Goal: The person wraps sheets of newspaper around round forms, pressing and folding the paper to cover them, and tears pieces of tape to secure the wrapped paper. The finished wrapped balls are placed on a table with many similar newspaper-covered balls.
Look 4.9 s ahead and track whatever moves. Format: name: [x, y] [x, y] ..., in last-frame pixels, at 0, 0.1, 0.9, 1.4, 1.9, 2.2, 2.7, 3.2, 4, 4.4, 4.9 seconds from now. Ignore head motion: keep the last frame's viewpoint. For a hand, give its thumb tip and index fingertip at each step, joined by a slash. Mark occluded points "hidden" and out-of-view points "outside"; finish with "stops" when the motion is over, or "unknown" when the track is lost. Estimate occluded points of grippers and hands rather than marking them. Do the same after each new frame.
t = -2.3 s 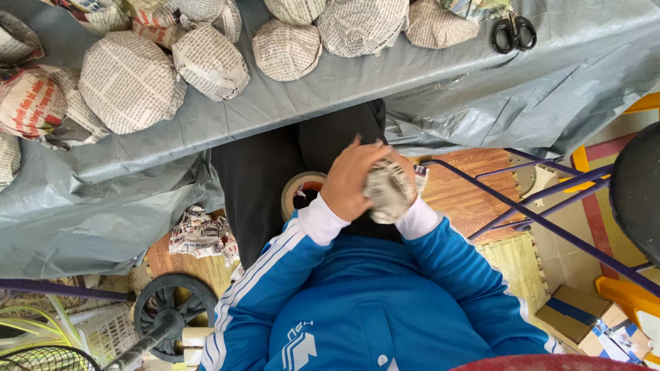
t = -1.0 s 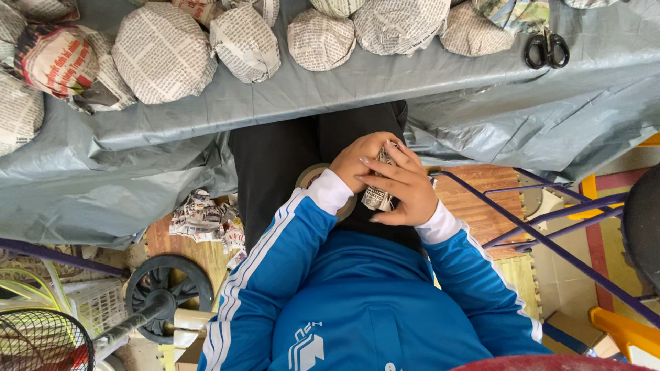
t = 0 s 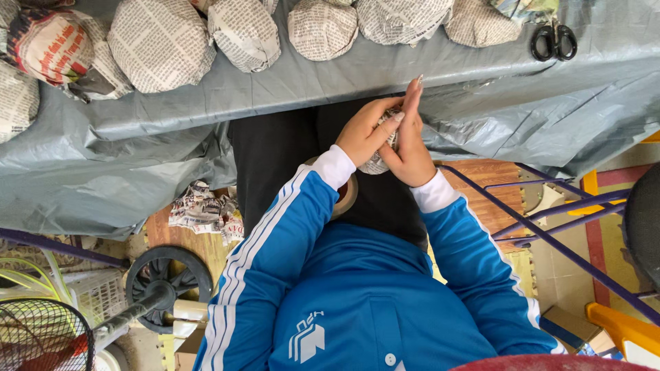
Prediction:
newspaper-wrapped bundle with bold black lettering: [382, 143] [381, 142] [365, 128] [388, 149] [343, 123] [306, 67] [326, 40] [326, 51] [326, 51] [326, 51] hidden
roll of clear packing tape: [330, 189] [330, 189] [330, 189] [330, 189] [330, 189] [330, 189] [330, 189] [327, 186] [345, 213] [343, 205] [337, 217]
small round newspaper-wrapped ball: [323, 29] [323, 29] [323, 29] [323, 29] [323, 29] [309, 13] outside outside hidden hidden hidden
left hand: [397, 121]/[401, 101] [393, 114]/[397, 103] [373, 111]/[375, 98] [401, 167]/[387, 112] [340, 102]/[329, 91] [318, 62]/[290, 37] [344, 42]/[309, 8] [345, 94]/[327, 62] [321, 200]/[324, 164] [317, 186]/[321, 156] [317, 190]/[313, 162]
right hand: [382, 139]/[420, 87] [379, 139]/[414, 87] [367, 152]/[370, 127] [381, 188]/[383, 175] [386, 144]/[381, 116] [336, 54]/[320, 16] [329, 21]/outside [348, 184]/[333, 157] [366, 208]/[344, 200] [361, 210]/[345, 204] [379, 237]/[356, 214]

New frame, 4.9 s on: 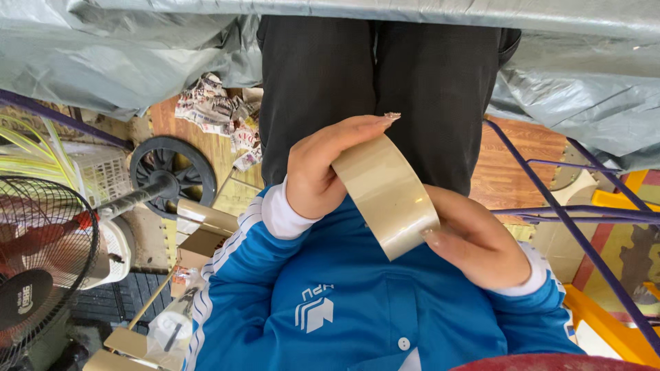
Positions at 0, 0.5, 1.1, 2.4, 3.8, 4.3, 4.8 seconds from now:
roll of clear packing tape: [385, 195] [388, 214] [391, 213] [395, 207] [392, 209] [375, 202] [375, 193]
left hand: [371, 159]/[381, 126] [387, 181]/[383, 147] [387, 180]/[390, 151] [380, 175]/[393, 151] [379, 172]/[393, 143] [350, 170]/[387, 141] [353, 166]/[387, 140]
right hand: [431, 236]/[406, 194] [437, 255]/[411, 213] [438, 250]/[411, 204] [434, 239]/[408, 206] [450, 229]/[408, 207] [428, 232]/[397, 196] [413, 196]/[384, 187]

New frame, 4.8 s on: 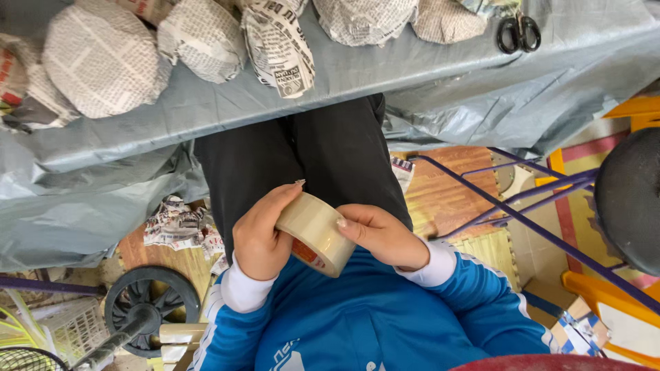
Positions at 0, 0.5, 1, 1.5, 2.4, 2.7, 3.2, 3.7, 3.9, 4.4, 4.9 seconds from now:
roll of clear packing tape: [317, 234] [314, 231] [312, 230] [314, 224] [337, 276] [339, 269] [336, 240] [329, 220] [329, 226] [319, 203] [312, 195]
black-handled scissors: [516, 28] [516, 28] [516, 28] [516, 28] [516, 28] [516, 28] [516, 28] [516, 28] [516, 28] [515, 30] [524, 53]
left hand: [284, 216]/[296, 186] [282, 212]/[294, 183] [285, 209]/[296, 184] [291, 209]/[301, 175] [341, 255]/[350, 232] [325, 284]/[334, 261] [348, 265]/[327, 257] [340, 247]/[331, 212] [337, 226]/[330, 220] [318, 206]/[313, 205] [313, 201]/[305, 197]
right hand: [343, 224]/[322, 227] [344, 223]/[322, 220] [345, 226]/[321, 219] [340, 225]/[335, 208] [363, 267]/[373, 257] [364, 256]/[377, 254] [384, 272]/[400, 273] [350, 246]/[359, 237] [350, 242]/[363, 224] [513, 49]/[529, 36] [522, 76]/[540, 73]

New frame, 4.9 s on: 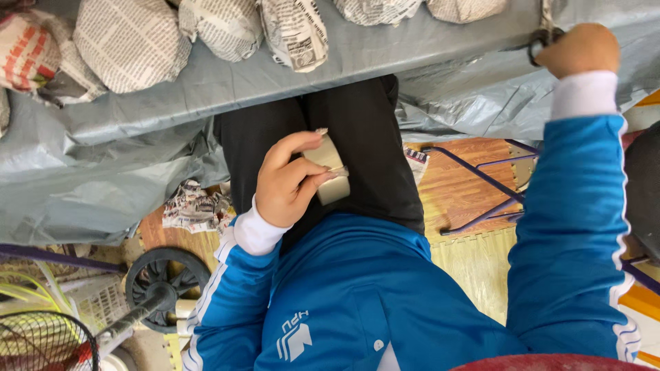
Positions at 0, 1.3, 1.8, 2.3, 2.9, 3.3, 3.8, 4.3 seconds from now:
newspaper-wrapped bundle with bold black lettering: [295, 29] [295, 29] [295, 29] [295, 29] [295, 29] [295, 29] [295, 29] [306, 37]
black-handled scissors: [547, 34] [406, 123] [577, 54] [609, 27] [547, 6] stops
strip of clear tape: hidden [309, 138] [292, 152] [310, 148] [332, 135] [341, 138] [385, 155] [420, 151]
left hand: [328, 175]/[321, 171] [295, 146]/[287, 137] [276, 158]/[276, 147] [292, 160]/[296, 151] [314, 156]/[319, 142] [325, 164]/[331, 144] [310, 146]/[294, 119] [321, 17]/outside
right hand: [544, 59]/[564, 56] [434, 148]/[438, 110] [586, 83]/[593, 67] [609, 52]/[614, 43] [514, 40]/[523, 23] [362, 147]/[358, 136] [407, 135]/[408, 137] [438, 132]/[431, 133]

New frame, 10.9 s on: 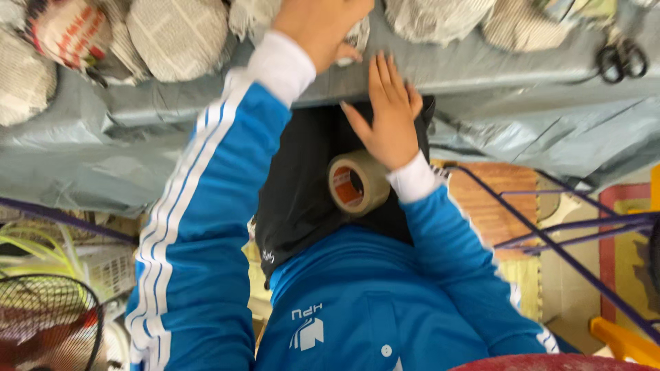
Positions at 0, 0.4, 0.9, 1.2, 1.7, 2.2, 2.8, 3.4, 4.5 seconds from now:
newspaper-wrapped bundle with bold black lettering: [351, 36] [364, 93] [372, 106] [362, 76] [351, 55] [354, 43] [319, 67] outside outside
left hand: [358, 51]/[360, 4] [357, 92]/[342, 53] [357, 105]/[359, 78] [367, 124]/[343, 50] [348, 86]/[320, 19] [336, 99]/[315, 24] [288, 58]/[277, 23] outside [379, 95]/[384, 52]
right hand: [349, 109]/[379, 60] [358, 131]/[407, 39] [368, 122]/[381, 67] [367, 87]/[369, 36] [359, 58]/[363, 12] [400, 22]/[369, 23] [363, 63]/[348, 37] [379, 90]/[379, 46] outside

